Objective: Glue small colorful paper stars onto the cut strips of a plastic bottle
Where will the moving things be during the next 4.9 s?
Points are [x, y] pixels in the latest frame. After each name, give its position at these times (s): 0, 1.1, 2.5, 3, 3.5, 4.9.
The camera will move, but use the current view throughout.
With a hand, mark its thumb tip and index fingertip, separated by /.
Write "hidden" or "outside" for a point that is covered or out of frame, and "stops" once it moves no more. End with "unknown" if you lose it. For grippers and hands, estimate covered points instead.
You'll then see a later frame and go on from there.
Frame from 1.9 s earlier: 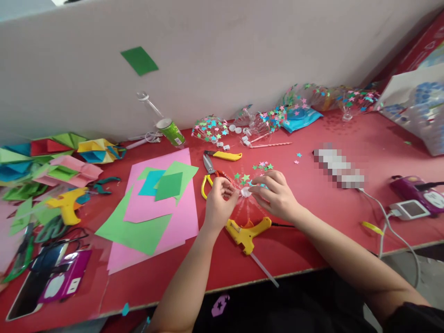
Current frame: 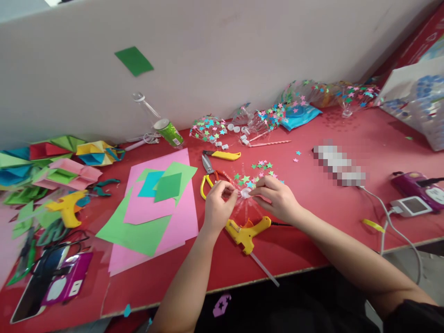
right hand: [255, 196]/[250, 197] [266, 189]/[259, 190] [256, 193]/[252, 193] [257, 193]/[250, 190] [258, 194]/[252, 192] [245, 189]/[241, 189]

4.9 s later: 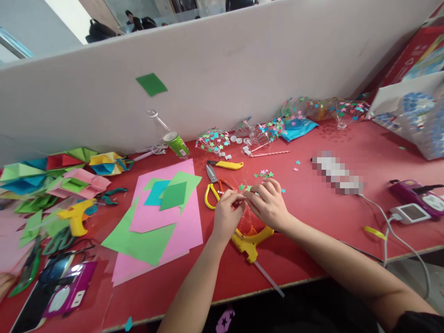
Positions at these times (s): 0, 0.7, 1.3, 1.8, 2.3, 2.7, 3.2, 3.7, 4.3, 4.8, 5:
right hand: [248, 196]/[245, 197] [249, 197]/[247, 200] [247, 198]/[245, 200] [248, 197]/[246, 199] [248, 199]/[247, 202] [248, 199]/[249, 204] [248, 199]/[247, 202] [248, 199]/[247, 199] [266, 189]/[263, 188] [265, 193]/[261, 192] [264, 193]/[260, 193]

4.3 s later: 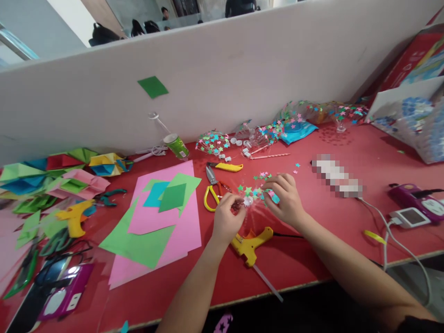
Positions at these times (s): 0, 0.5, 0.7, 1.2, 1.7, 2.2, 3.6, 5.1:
left hand: [241, 205]/[244, 204] [241, 204]/[242, 205] [241, 204]/[242, 204] [236, 199]/[237, 200] [231, 198]/[232, 196] [231, 197]/[233, 197] [228, 198]/[230, 196] [232, 213]/[232, 217]
right hand: [265, 192]/[262, 191] [264, 196]/[260, 195] [264, 196]/[259, 196] [283, 176]/[280, 177] [274, 194]/[274, 193] [275, 188]/[275, 193] [276, 175]/[277, 179] [261, 240]/[260, 241]

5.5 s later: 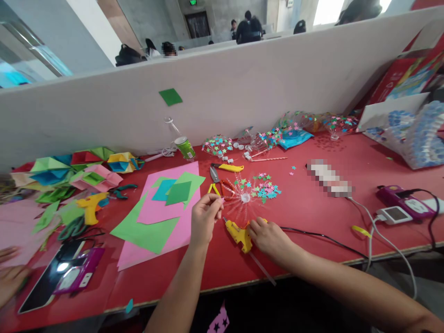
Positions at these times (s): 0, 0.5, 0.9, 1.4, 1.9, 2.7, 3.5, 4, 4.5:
yellow hot glue gun: [243, 237] [242, 240] [263, 185] [263, 188] [262, 192] [259, 201] stops
small pink paper star: [223, 199] [202, 192] [233, 198] [250, 198] [248, 203] [226, 193] stops
left hand: [223, 199]/[221, 203] [202, 192]/[201, 196] [233, 196]/[231, 200] [250, 200]/[249, 202] [247, 204]/[247, 208] [224, 192]/[226, 194] stops
right hand: [253, 236]/[252, 237] [265, 241]/[248, 226] [262, 204]/[259, 195] [253, 196]/[253, 195] unknown

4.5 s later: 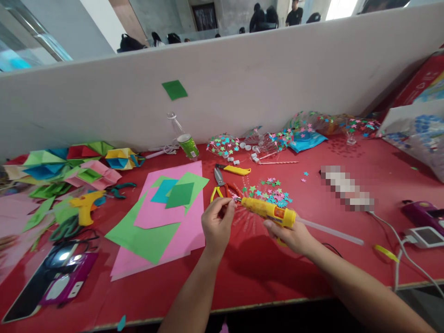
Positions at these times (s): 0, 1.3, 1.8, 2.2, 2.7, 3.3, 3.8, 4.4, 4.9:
clear plastic bottle top cut into strips with paper stars: [249, 211] [249, 211] [249, 211] [255, 207] [255, 206] [254, 202] [256, 200] stops
yellow hot glue gun: [272, 213] [272, 214] [241, 255] [248, 254] stops
small pink paper star: [234, 201] [227, 201] [222, 192] [253, 209] [257, 215] [251, 200] [256, 203] stops
left hand: [233, 202]/[235, 204] [224, 204]/[228, 205] [220, 195]/[221, 196] [249, 207]/[249, 211] [255, 213]/[255, 219] [257, 204]/[252, 201] [255, 204]/[255, 202] [252, 204]/[256, 204] [255, 205]/[257, 205]
right hand: [262, 221]/[258, 226] [260, 226]/[269, 231] [252, 255]/[243, 251] [262, 214]/[257, 214] [262, 219]/[258, 219] [270, 197]/[270, 200] [262, 203]/[261, 206] [264, 206]/[259, 209] [263, 205]/[259, 205]

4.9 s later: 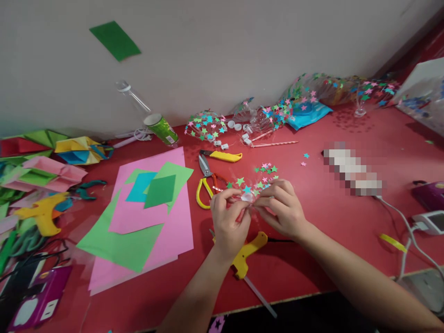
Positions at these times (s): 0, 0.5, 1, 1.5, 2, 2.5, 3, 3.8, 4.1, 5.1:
left hand: [247, 203]/[250, 204] [248, 205]/[252, 205] [249, 205]/[251, 204] [246, 204]/[250, 207] [247, 204]/[252, 205] [246, 203]/[251, 203] [248, 204]/[251, 205] [243, 206]/[243, 197] stops

